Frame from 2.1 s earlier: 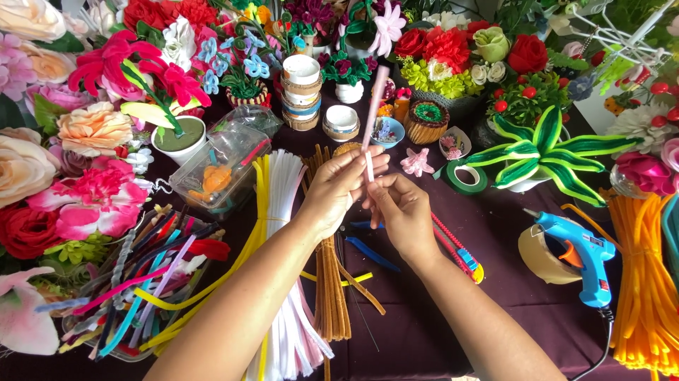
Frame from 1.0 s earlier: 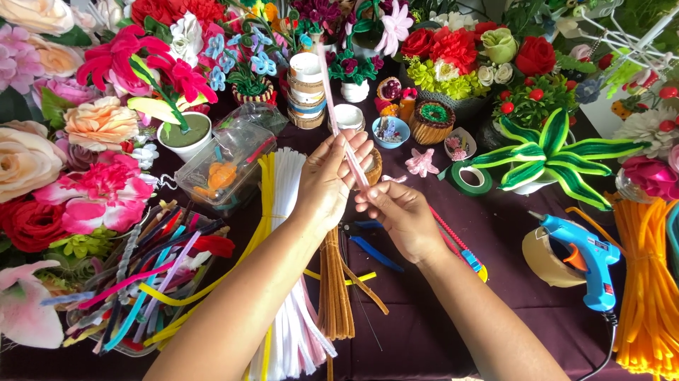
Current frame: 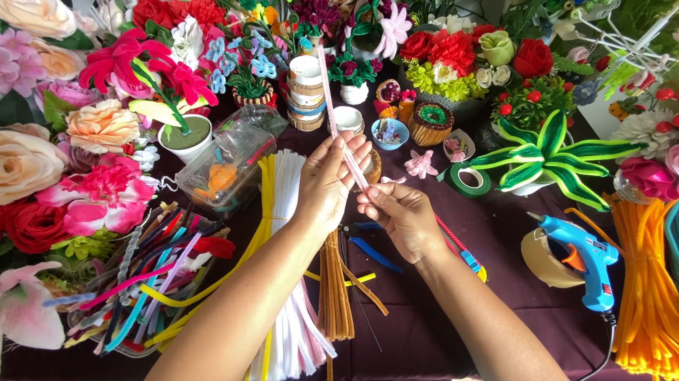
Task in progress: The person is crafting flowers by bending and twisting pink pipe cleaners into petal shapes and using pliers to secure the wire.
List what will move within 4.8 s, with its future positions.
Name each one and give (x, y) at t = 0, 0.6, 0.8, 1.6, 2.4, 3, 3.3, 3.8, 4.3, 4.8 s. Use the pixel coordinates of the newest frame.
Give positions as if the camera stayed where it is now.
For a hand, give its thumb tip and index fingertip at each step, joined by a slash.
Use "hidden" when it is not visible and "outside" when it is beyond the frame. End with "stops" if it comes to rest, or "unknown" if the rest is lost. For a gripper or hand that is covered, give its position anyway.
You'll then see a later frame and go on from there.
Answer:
pink pipe cleaner: (335, 131) (332, 131) (332, 131) (328, 132) (341, 132) (372, 187) (370, 188) (373, 191) (381, 177) (387, 189)
left hand: (341, 141)/(352, 130) (336, 139)/(348, 129) (337, 139)/(349, 129) (333, 138)/(344, 129) (346, 143)/(358, 134) (375, 171)/(384, 163) (368, 172)/(379, 166) (375, 169)/(389, 169) (379, 182)/(388, 186) (380, 185)/(387, 187)
right hand: (370, 191)/(365, 188) (376, 183)/(356, 194) (370, 190)/(353, 199) (378, 186)/(356, 200) (380, 183)/(371, 183) (391, 180)/(390, 174) (381, 188)/(381, 178) (371, 190)/(375, 190) (391, 180)/(391, 181) (392, 188)/(390, 186)

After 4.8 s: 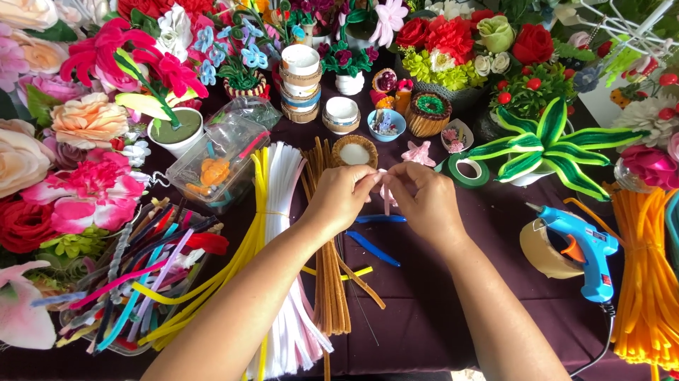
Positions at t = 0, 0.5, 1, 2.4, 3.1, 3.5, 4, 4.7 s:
pink pipe cleaner: (384, 182) (372, 191) (368, 196) (382, 174) (372, 187) (359, 176) (346, 159) (360, 160)
left hand: (377, 177)/(384, 179) (388, 166)/(401, 169) (384, 164)/(398, 164) (380, 169)/(394, 174) (387, 179)/(398, 191) (368, 157)/(382, 157) (342, 140)/(353, 130) (358, 142)/(358, 134)
right hand: (389, 181)/(387, 178) (381, 173)/(382, 176) (379, 176)/(385, 167) (386, 169)/(385, 162) (391, 182)/(390, 179) (395, 162)/(389, 163) (355, 192)/(364, 189) (370, 179)/(368, 191)

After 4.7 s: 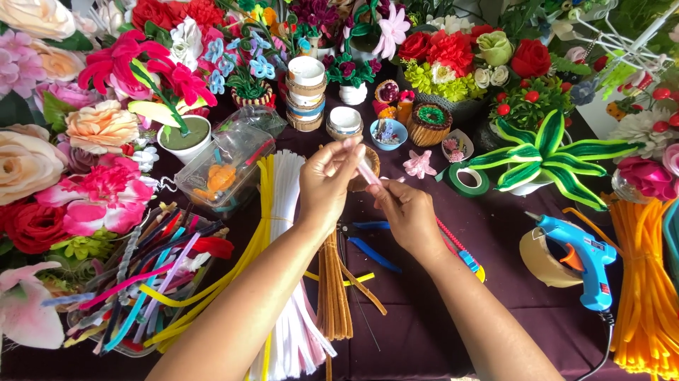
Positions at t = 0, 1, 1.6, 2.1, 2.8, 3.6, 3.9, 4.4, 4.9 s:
pink pipe cleaner: (363, 167) (367, 165) (357, 163) (331, 150) (369, 156) (372, 156) stops
blue-handled pliers: (364, 240) (364, 240) (364, 240) (389, 206) (386, 200) stops
left hand: (362, 150)/(361, 143) (371, 155)/(369, 151) (360, 152)/(358, 144) (336, 137)/(334, 127) (368, 165)/(367, 155) (360, 159)/(366, 158) (368, 164)/(372, 161) stops
right hand: (373, 186)/(371, 198) (371, 184)/(368, 195) (364, 250)/(370, 211) (388, 207)/(377, 198) (385, 192)/(364, 200) (390, 192)/(364, 195) (390, 191)/(367, 197) (390, 191)/(366, 199) (381, 190)/(362, 209)

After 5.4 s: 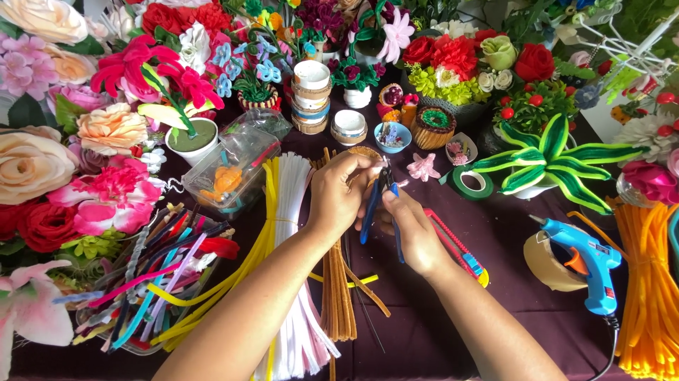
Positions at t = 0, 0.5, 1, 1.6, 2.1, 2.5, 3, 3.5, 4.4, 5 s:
pink pipe cleaner: (380, 163) (377, 165) (375, 162) (337, 149) (341, 154) stops
blue-handled pliers: (383, 199) (382, 200) (378, 203) (384, 207) (379, 208) (374, 210) stops
left hand: (374, 167)/(374, 170) (376, 168)/(376, 169) (370, 164)/(371, 163) (336, 138)/(335, 133) (342, 141)/(341, 137) (350, 146)/(348, 143) stops
right hand: (383, 190)/(367, 211) (377, 193)/(359, 218) (376, 199)/(361, 211) (375, 215)/(381, 188) (371, 217)/(375, 189) (364, 217)/(368, 186) (360, 216)/(363, 185) (365, 215)/(371, 191) (362, 222)/(371, 193) (364, 216)/(372, 194)

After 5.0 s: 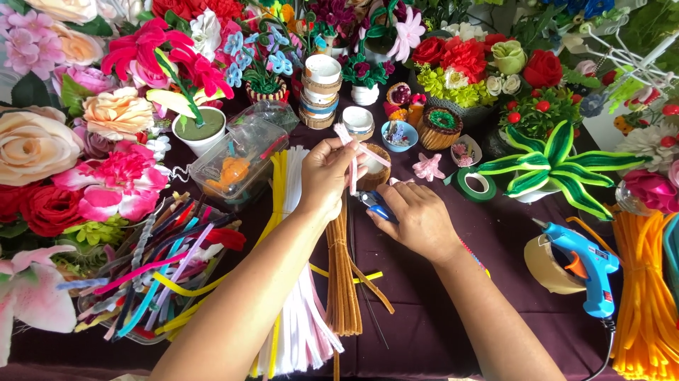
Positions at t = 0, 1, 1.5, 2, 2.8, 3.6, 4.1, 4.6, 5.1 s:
pink pipe cleaner: (352, 151) (342, 144) (360, 152) (384, 183) (368, 166) (375, 164) (389, 161) (399, 157) (394, 157)
short pink pipe cleaner pieces: hidden hidden hidden (391, 173) (381, 238) stops
blue-handled pliers: (379, 208) (388, 207) (374, 237) stops
left hand: (356, 141)/(353, 140) (344, 131)/(341, 134) (361, 141)/(359, 145) (391, 178)/(385, 178) (379, 155)/(372, 147) (354, 138)/(356, 137) (357, 141)/(360, 142) (365, 148)/(367, 149) (364, 147)/(362, 146)
right hand: (371, 212)/(378, 191) (375, 217)/(378, 201) (394, 193)/(393, 189) (379, 192)/(378, 182) (378, 202)/(380, 195) (394, 184)/(392, 184) (419, 173)/(418, 173) (438, 168)/(438, 168) (431, 168)/(426, 168)

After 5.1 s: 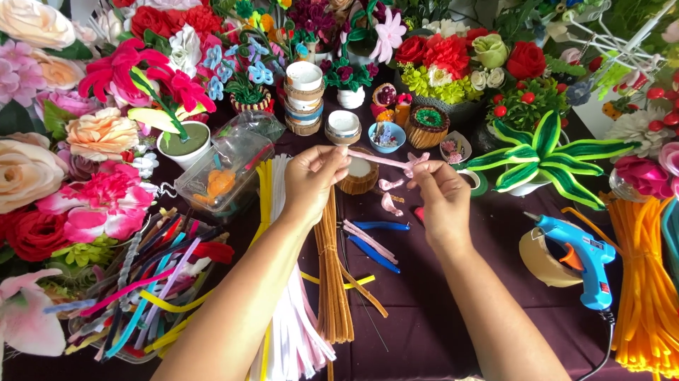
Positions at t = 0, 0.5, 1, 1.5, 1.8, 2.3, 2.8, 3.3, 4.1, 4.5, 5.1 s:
pink pipe cleaner: (378, 159) (364, 161) (360, 163) (365, 168) (357, 164) (367, 187) (376, 172) (377, 172) (374, 169) (381, 177) (369, 175)
left hand: (347, 150)/(346, 149) (330, 140)/(332, 142) (330, 146)/(333, 147) (342, 144)/(349, 138) (345, 147)/(348, 133) (373, 171)/(372, 153) (381, 176)/(380, 162) (378, 170)/(382, 165) (377, 164)/(381, 160) (385, 174)/(387, 167) (371, 165)/(376, 158)
right hand: (416, 167)/(411, 167) (394, 182)/(389, 184) (393, 187)/(388, 192) (392, 185)/(384, 189) (393, 180)/(383, 177) (368, 199)/(365, 194) (374, 181)/(371, 191) (369, 185)/(370, 193) (377, 180)/(374, 187) (386, 173)/(384, 178) (389, 182)/(387, 193)

